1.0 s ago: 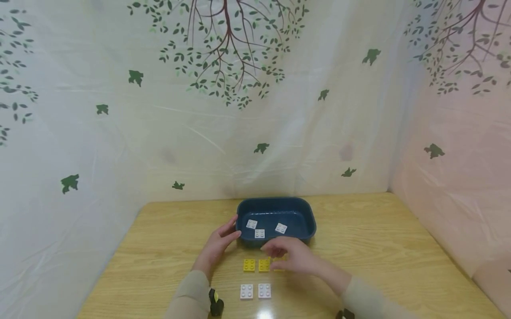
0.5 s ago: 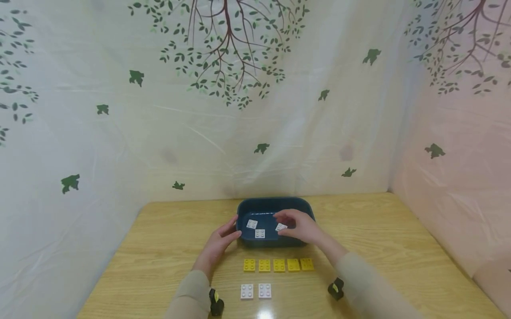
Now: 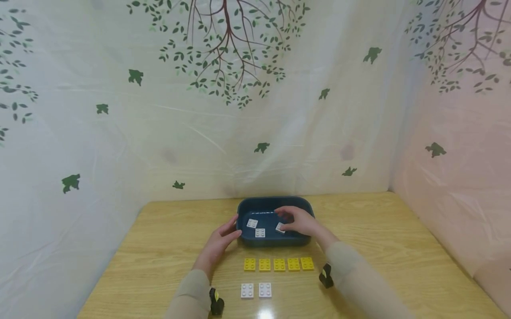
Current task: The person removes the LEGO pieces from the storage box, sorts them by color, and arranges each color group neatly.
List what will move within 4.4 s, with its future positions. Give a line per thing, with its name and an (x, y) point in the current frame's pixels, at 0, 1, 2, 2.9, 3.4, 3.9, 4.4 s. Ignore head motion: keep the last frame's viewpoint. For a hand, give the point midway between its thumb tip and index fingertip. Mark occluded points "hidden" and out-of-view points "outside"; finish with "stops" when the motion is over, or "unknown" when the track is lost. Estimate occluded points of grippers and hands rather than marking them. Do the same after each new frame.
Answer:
white LEGO brick: (280, 228) (280, 228) (280, 226) (280, 224) (281, 223) (284, 228) (285, 238)
right hand: (278, 220) (279, 225) (278, 227) (280, 223) (281, 221) (283, 228) (283, 238)

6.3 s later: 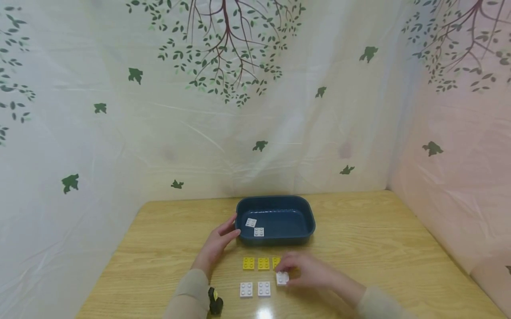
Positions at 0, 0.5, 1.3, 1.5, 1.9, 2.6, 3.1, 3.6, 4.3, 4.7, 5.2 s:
right hand: (282, 278) (281, 287) (281, 290) (280, 290) (280, 279) (272, 240) (267, 228) (264, 224) (258, 224) (259, 228) (261, 229)

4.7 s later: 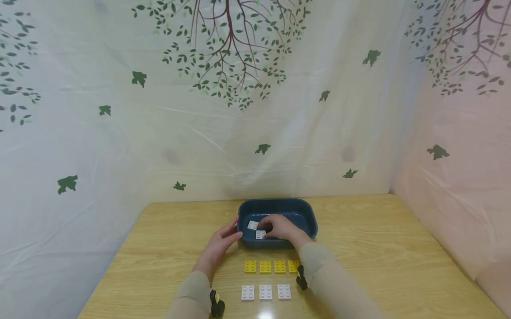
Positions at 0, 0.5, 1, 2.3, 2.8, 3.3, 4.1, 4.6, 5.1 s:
white LEGO brick: (260, 235) (262, 233) (271, 229) (296, 242) (298, 253) (300, 273) (300, 292) stops
right hand: (261, 232) (263, 233) (273, 228) (297, 243) (300, 253) (302, 274) (301, 292) (301, 293) (297, 277)

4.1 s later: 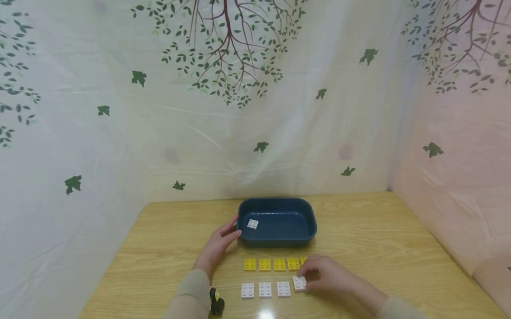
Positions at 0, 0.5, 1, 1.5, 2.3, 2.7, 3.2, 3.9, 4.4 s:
right hand: (301, 283) (300, 284) (297, 269) (280, 243) (258, 222) (253, 218) (250, 218) (251, 223) (253, 227)

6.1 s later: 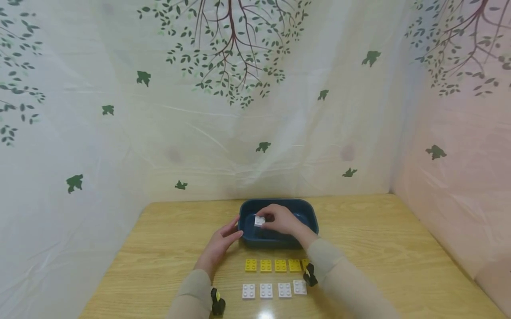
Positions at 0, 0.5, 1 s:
white LEGO brick: (259, 222) (273, 226) (283, 230)
right hand: (260, 222) (273, 227) (283, 231)

